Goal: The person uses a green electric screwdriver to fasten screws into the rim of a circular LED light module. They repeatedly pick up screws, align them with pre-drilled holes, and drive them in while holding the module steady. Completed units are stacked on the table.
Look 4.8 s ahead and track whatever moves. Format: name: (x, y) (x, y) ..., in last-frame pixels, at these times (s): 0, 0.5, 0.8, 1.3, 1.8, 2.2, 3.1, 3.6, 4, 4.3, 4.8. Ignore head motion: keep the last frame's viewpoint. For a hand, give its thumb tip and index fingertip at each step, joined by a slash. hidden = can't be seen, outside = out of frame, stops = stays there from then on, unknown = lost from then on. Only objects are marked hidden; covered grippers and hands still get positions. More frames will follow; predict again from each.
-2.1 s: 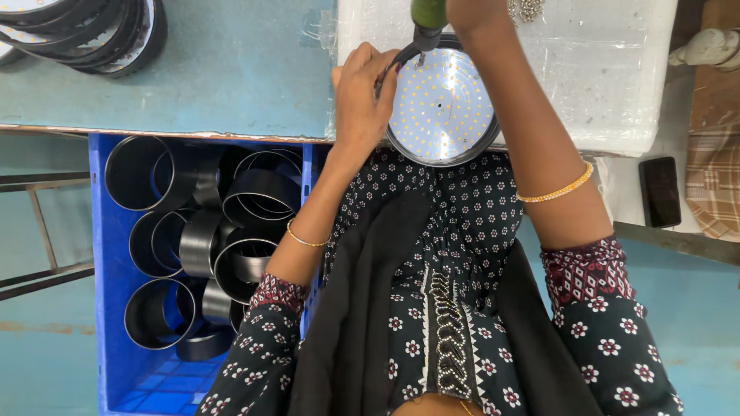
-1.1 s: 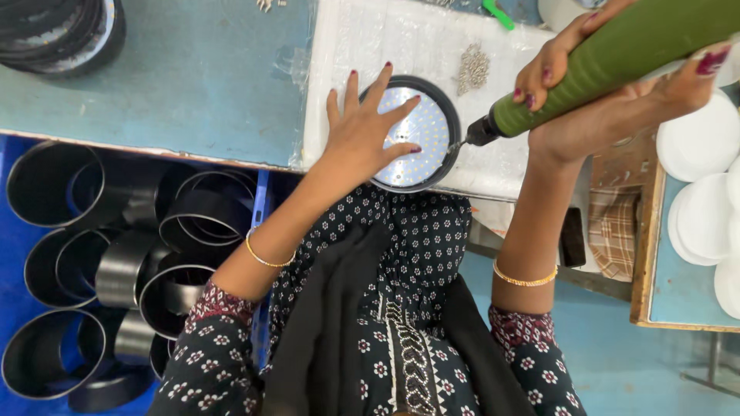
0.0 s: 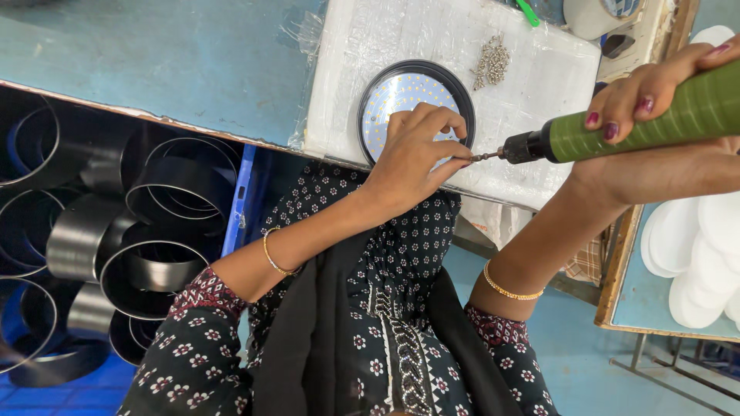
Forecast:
green electric screwdriver: (636, 121) (635, 117) (632, 114) (621, 88) (603, 79) (596, 86) (630, 88) (635, 98) (647, 81) (623, 77) (598, 38)
small silver screw: (475, 158) (476, 155) (469, 150) (462, 127) (449, 133) (447, 134) hidden hidden hidden hidden hidden
small silver screw: hidden hidden hidden hidden hidden hidden hidden hidden (482, 122) (468, 119) (453, 89)
left hand: (465, 169)/(468, 157) (468, 171)/(469, 160) (466, 164)/(458, 155) (449, 142)/(457, 118) (423, 149)/(434, 100) (422, 151)/(432, 100) (470, 59)/(466, 45) (479, 37)/(477, 34) (471, 129)/(466, 110) (462, 124)/(457, 101) (444, 98)/(439, 66)
right hand: outside/(691, 78) outside/(701, 69) outside/(693, 67) outside/(659, 37) (696, 109)/(611, 51) (687, 115)/(605, 56) (735, 130)/(671, 43) outside/(673, 58) outside/(705, 61) outside/(672, 56) outside/(648, 10)

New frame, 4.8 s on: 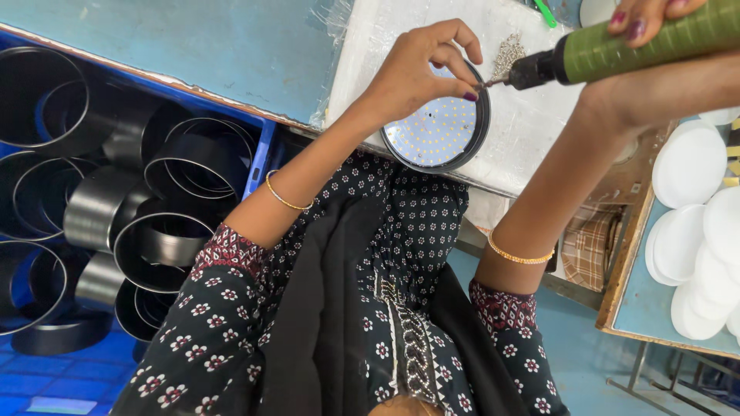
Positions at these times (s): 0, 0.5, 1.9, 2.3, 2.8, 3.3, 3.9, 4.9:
green electric screwdriver: (630, 44) (545, 15) (510, 33) (526, 26) (623, 89) (611, 94) (600, 112) (569, 146)
small silver screw: (482, 86) (447, 68) hidden hidden hidden hidden hidden hidden
left hand: (472, 94)/(470, 62) (418, 70)/(419, 22) (408, 69)/(416, 61) (407, 64)/(413, 56) (408, 63)/(414, 57) (409, 63)/(416, 58) (411, 71)/(419, 66) (421, 63)/(425, 59)
right hand: outside/(683, 17) (649, 14)/outside (607, 28)/outside (626, 30)/outside (637, 46)/(642, 43) (622, 58)/(638, 52) (607, 78)/(607, 76) (552, 120)/(535, 126)

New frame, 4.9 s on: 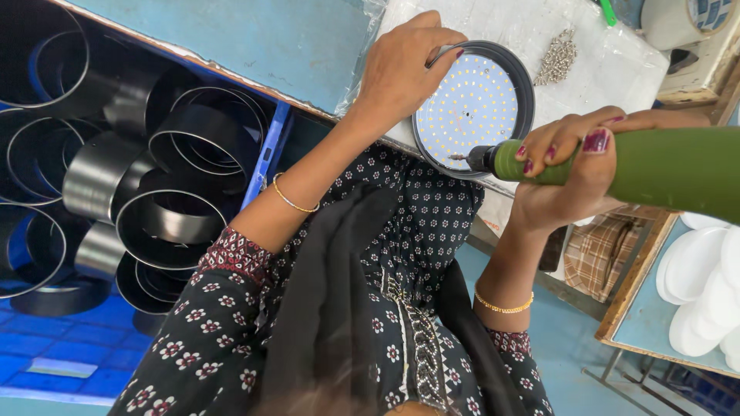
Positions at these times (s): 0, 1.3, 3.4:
green electric screwdriver: (613, 165) (605, 38) hidden
round LED module with black rim: (472, 110) (471, 109) (391, 41)
left hand: (458, 50)/(462, 45) (460, 48)/(463, 44) outside
right hand: (600, 136)/(578, 139) outside/(594, 0) (632, 85)/(653, 87)

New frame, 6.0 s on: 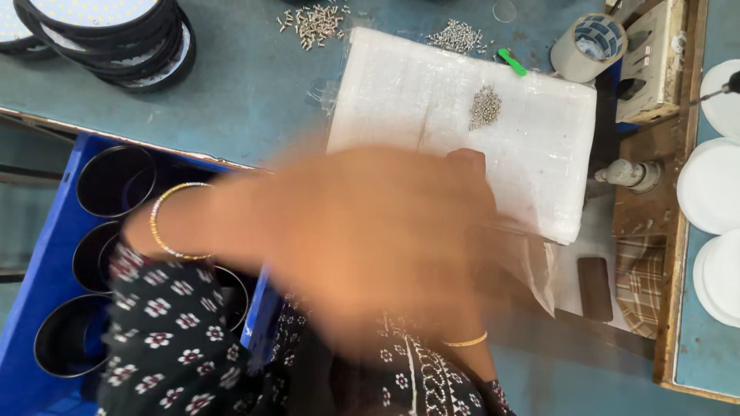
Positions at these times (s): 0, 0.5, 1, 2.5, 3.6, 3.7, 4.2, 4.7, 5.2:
right hand: (448, 162)/(450, 158) (448, 161)/(450, 157) (470, 160)/(472, 155) (480, 172)/(488, 159) (470, 191)/(475, 176) stops

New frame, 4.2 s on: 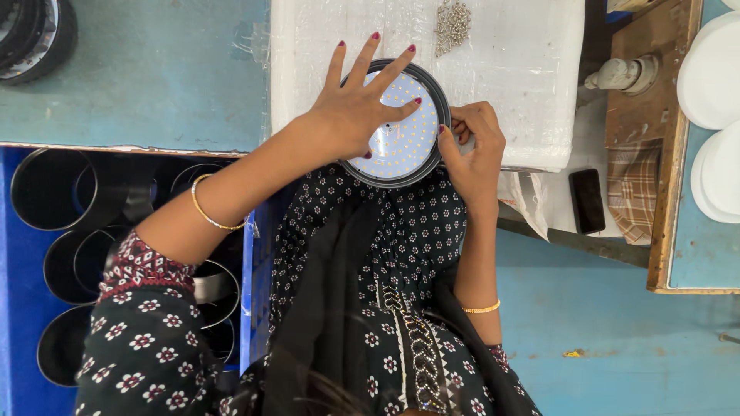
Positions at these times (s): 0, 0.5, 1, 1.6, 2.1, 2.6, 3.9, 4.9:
left hand: (361, 161)/(417, 110) (352, 144)/(423, 118) (352, 127)/(424, 129) (378, 133)/(417, 96) (380, 170)/(413, 96) (372, 162)/(420, 102) (365, 122)/(426, 123) (369, 126)/(427, 146)

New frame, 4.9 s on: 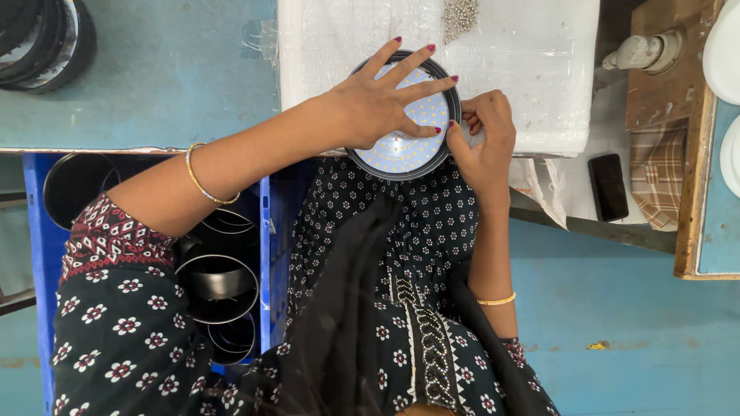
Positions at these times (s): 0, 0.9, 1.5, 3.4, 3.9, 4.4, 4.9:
green electric screwdriver: hidden hidden hidden outside outside (670, 8) (625, 22)
small silver screw: hidden hidden hidden hidden hidden (482, 18) (473, 111)
left hand: (377, 122)/(436, 139) (380, 166)/(431, 130) (377, 162)/(429, 129) outside outside (474, 20)/(479, 15) (475, 129)/(470, 121)
right hand: (452, 127)/(459, 115) (451, 126)/(458, 113) (450, 124)/(458, 114) outside outside outside/(734, 11) outside

